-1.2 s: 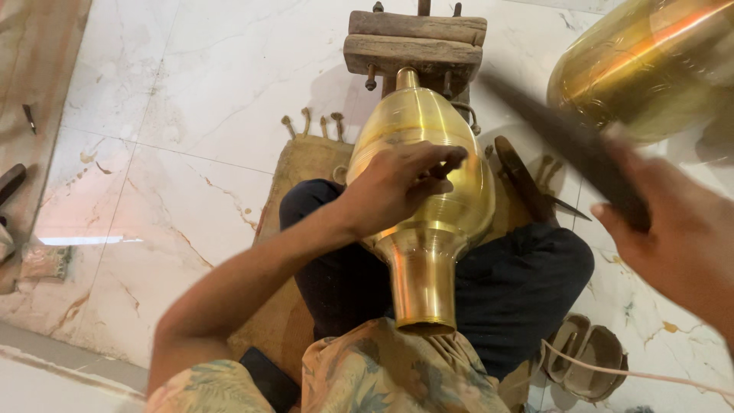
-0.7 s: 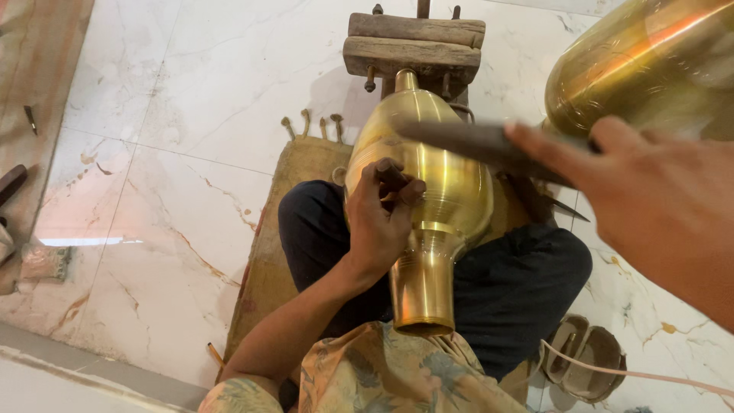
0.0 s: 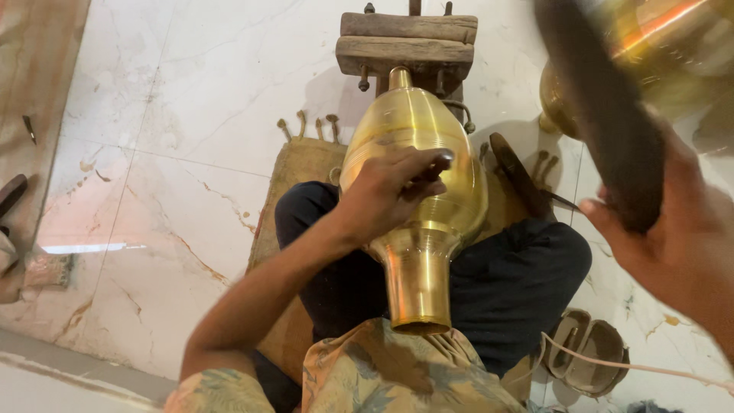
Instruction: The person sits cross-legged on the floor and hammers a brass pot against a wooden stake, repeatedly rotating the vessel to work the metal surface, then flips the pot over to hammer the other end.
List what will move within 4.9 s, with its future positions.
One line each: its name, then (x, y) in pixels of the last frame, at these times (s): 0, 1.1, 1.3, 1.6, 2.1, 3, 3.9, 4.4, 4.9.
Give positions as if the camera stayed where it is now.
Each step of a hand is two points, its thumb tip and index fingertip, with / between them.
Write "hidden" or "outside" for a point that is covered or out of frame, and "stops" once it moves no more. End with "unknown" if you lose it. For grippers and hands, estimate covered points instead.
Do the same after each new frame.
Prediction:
dark wooden mallet stick: (602, 115) (578, 228) (520, 191) (502, 203) (490, 212) (575, 241) (584, 232) (532, 204) (558, 194)
small metal chisel: (436, 164) (396, 319) (408, 298) (402, 293) (395, 278) (417, 306) (378, 159) (448, 159) (466, 172)
left hand: (441, 189)/(446, 156) (430, 317)/(409, 283) (427, 286)/(414, 264) (414, 281)/(404, 259) (405, 272)/(391, 256) (447, 280)/(431, 267) (411, 177)/(398, 152) (448, 184)/(467, 134) (455, 195)/(487, 169)
right hand: (595, 205)/(599, 129) (543, 265)/(577, 232) (511, 239)/(534, 200) (502, 237)/(511, 204) (493, 238)/(500, 223) (540, 251)/(558, 236) (528, 277)/(558, 256) (556, 256)/(561, 202) (574, 242)/(595, 193)

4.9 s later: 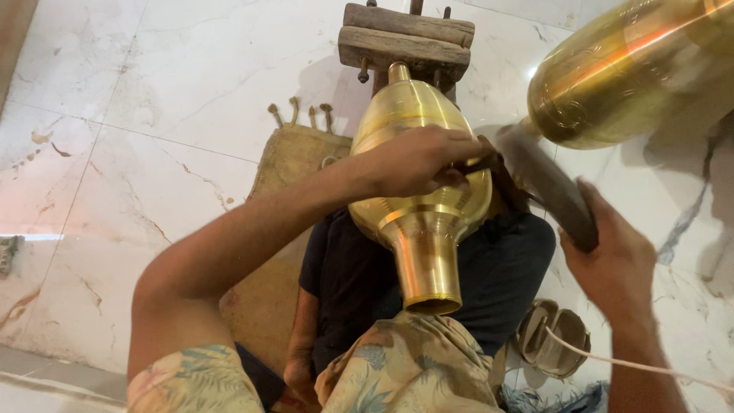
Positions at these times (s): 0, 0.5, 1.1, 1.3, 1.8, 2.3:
dark wooden mallet stick: (550, 189) (594, 238) (517, 220) (559, 219) (607, 150) (533, 137)
small metal chisel: (474, 164) (484, 197) (479, 163) (481, 168) (459, 151) (382, 132)
left hand: (462, 185)/(493, 162) (460, 203)/(499, 197) (458, 183)/(499, 151) (462, 187)/(501, 160) (457, 170)/(481, 132) (409, 144)/(400, 113)
right hand: (561, 234)/(585, 189) (526, 249)/(560, 243) (517, 267)/(545, 221) (525, 256)/(581, 218) (567, 209)/(611, 165) (584, 190)/(577, 121)

